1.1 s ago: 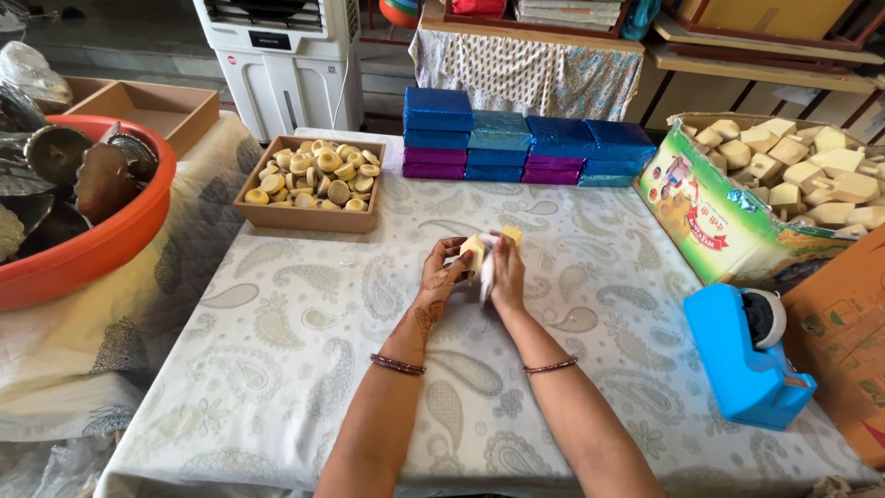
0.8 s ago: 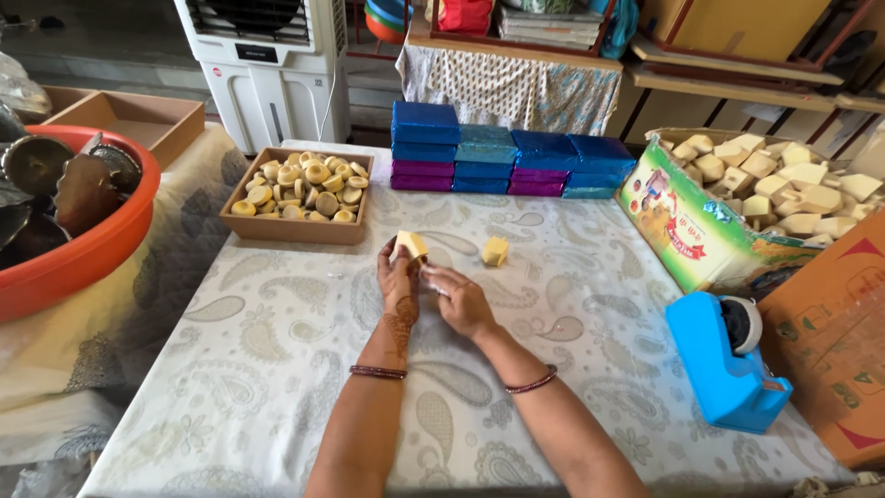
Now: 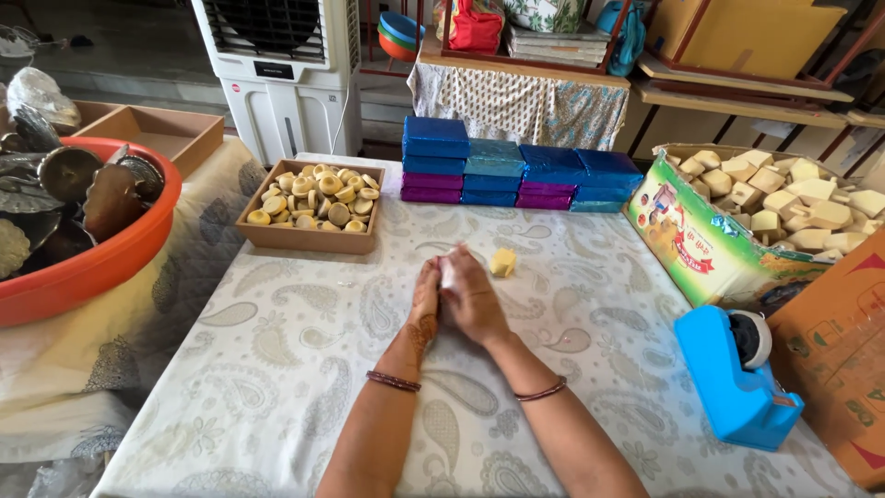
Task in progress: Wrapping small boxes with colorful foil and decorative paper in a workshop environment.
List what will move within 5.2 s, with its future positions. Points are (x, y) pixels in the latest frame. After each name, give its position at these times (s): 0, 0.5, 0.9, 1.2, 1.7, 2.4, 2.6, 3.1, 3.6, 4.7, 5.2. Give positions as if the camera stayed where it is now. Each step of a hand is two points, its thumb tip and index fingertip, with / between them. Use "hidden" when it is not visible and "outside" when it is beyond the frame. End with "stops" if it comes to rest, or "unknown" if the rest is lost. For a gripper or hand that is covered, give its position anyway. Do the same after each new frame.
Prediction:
faceted pale wooden block: (435, 262) (445, 266) (453, 274) (463, 290) (466, 310) (458, 311) (458, 311) (458, 311) (458, 311) hidden (419, 256)
faceted pale wooden block: (503, 261) (503, 261) (503, 261) (503, 261) (487, 269) (444, 262) (455, 274) (455, 272) (454, 270) (444, 260) (473, 271)
small white wiping cloth: (447, 273) (463, 259) (470, 293) (469, 306) (496, 269) (474, 252) (469, 282) (457, 258) (478, 283) (463, 270) (459, 290)
left hand: (438, 268)/(441, 259) (441, 259)/(447, 258) (436, 256)/(453, 259) (457, 265)/(468, 271) (467, 281)/(464, 288) (445, 268)/(430, 256) (456, 289)/(452, 262) (454, 289)/(449, 261) (458, 279)/(449, 257) (430, 261)/(439, 253) (401, 257)/(406, 247)
right hand: (453, 280)/(462, 250) (462, 275)/(458, 254) (480, 264)/(481, 250) (475, 271)/(473, 268) (476, 279)/(491, 254) (454, 279)/(462, 266) (467, 268)/(464, 257) (446, 284)/(446, 260) (483, 266)/(481, 252) (459, 282)/(451, 272) (483, 281)/(471, 271)

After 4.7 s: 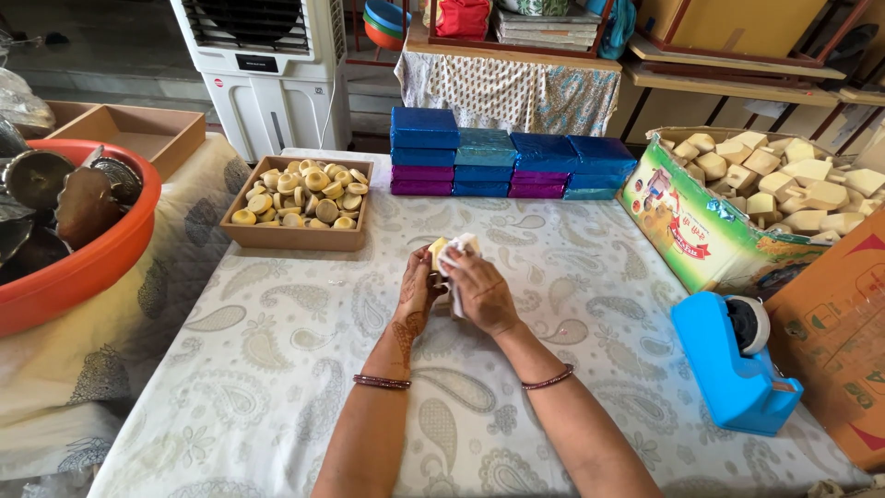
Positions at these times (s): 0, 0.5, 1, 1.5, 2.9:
faceted pale wooden block: hidden (414, 249) (424, 264) (434, 279) (424, 262)
faceted pale wooden block: (440, 253) (469, 263) (498, 273) stops
small white wiping cloth: (459, 263) (455, 283) (452, 303) (447, 249) (461, 268)
left hand: (425, 254)/(434, 246) (396, 251)/(400, 240) (438, 268)/(445, 279) (415, 251)/(434, 264) (439, 271)/(417, 254)
right hand: (455, 275)/(446, 265) (480, 273)/(467, 263) (454, 274)/(446, 264) (439, 282)/(436, 254) (470, 274)/(458, 270)

